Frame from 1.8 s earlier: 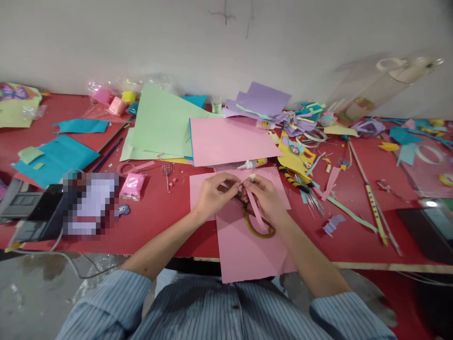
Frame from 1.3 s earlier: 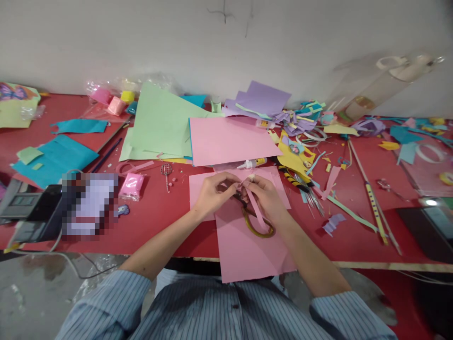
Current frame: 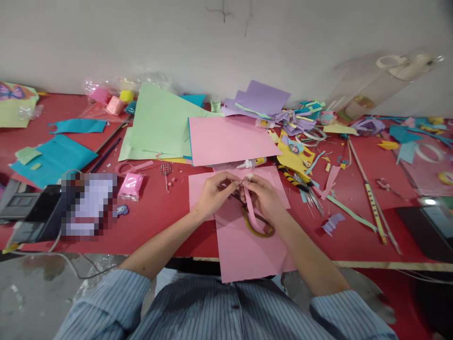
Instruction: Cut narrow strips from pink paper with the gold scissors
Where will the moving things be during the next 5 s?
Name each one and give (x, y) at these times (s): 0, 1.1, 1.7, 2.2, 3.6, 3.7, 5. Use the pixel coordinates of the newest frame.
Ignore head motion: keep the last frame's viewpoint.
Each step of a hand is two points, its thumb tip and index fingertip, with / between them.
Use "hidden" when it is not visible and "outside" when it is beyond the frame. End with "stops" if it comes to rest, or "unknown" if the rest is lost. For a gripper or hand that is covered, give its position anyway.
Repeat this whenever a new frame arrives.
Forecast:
narrow pink paper strip: (250, 205) (259, 204) (261, 207) (261, 209) (249, 211) (246, 209) (254, 208)
left hand: (238, 182)/(241, 184) (235, 189)/(241, 189) (240, 193)/(243, 192) (237, 195)/(242, 193) (240, 191)/(242, 188) (239, 191)/(241, 187) (239, 186)/(240, 187)
right hand: (243, 182)/(246, 186) (243, 187)/(247, 193) (245, 193)/(246, 196) (244, 193)/(246, 198) (246, 192)/(246, 189) (247, 190)/(246, 186) (242, 186)/(245, 188)

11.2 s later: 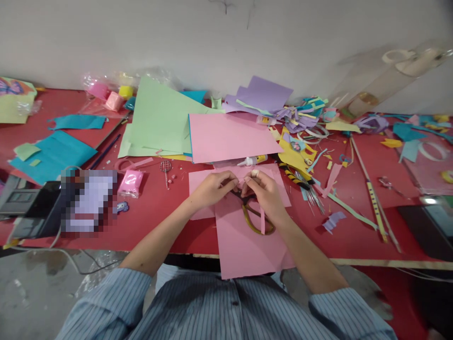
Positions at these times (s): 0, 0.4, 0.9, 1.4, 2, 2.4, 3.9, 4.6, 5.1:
narrow pink paper strip: (261, 210) (261, 210) (260, 210) (260, 209) (259, 207) (258, 201) stops

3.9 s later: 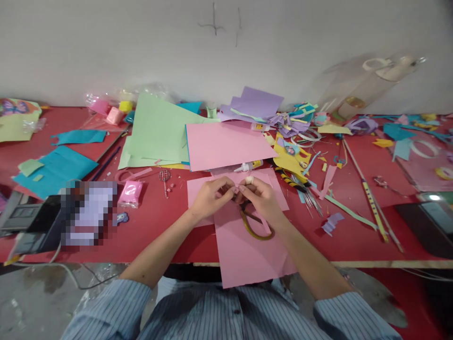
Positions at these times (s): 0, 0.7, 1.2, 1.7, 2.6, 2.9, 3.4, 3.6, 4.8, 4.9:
narrow pink paper strip: (256, 210) (254, 208) (257, 207) (255, 210) (241, 186) stops

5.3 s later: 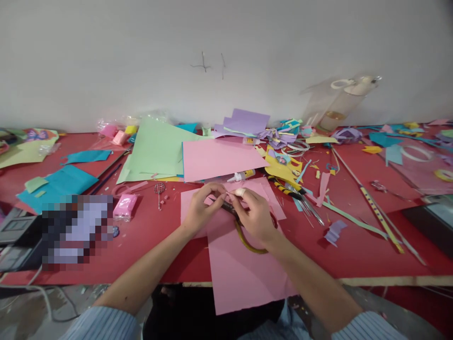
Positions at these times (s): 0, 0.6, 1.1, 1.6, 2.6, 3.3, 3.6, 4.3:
right hand: (233, 198)/(230, 199) (232, 199)/(231, 200) (231, 197)/(229, 197) (231, 198)/(230, 196) (232, 195)/(233, 205) (231, 198)/(228, 197) (231, 197)/(228, 198) (230, 190)/(227, 188)

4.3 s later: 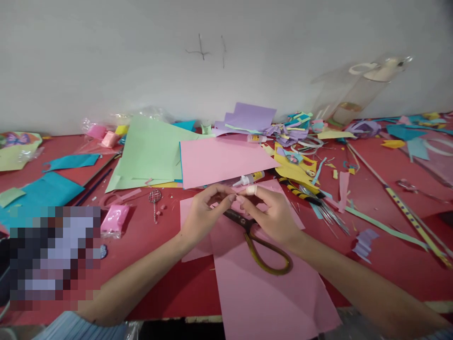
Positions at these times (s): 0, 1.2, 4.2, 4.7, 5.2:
narrow pink paper strip: (238, 193) (238, 203) (239, 199) stops
left hand: (233, 196)/(235, 197) (232, 204)/(233, 206) unknown
right hand: (239, 199)/(234, 197) (241, 208)/(239, 211) (240, 202)/(238, 207) stops

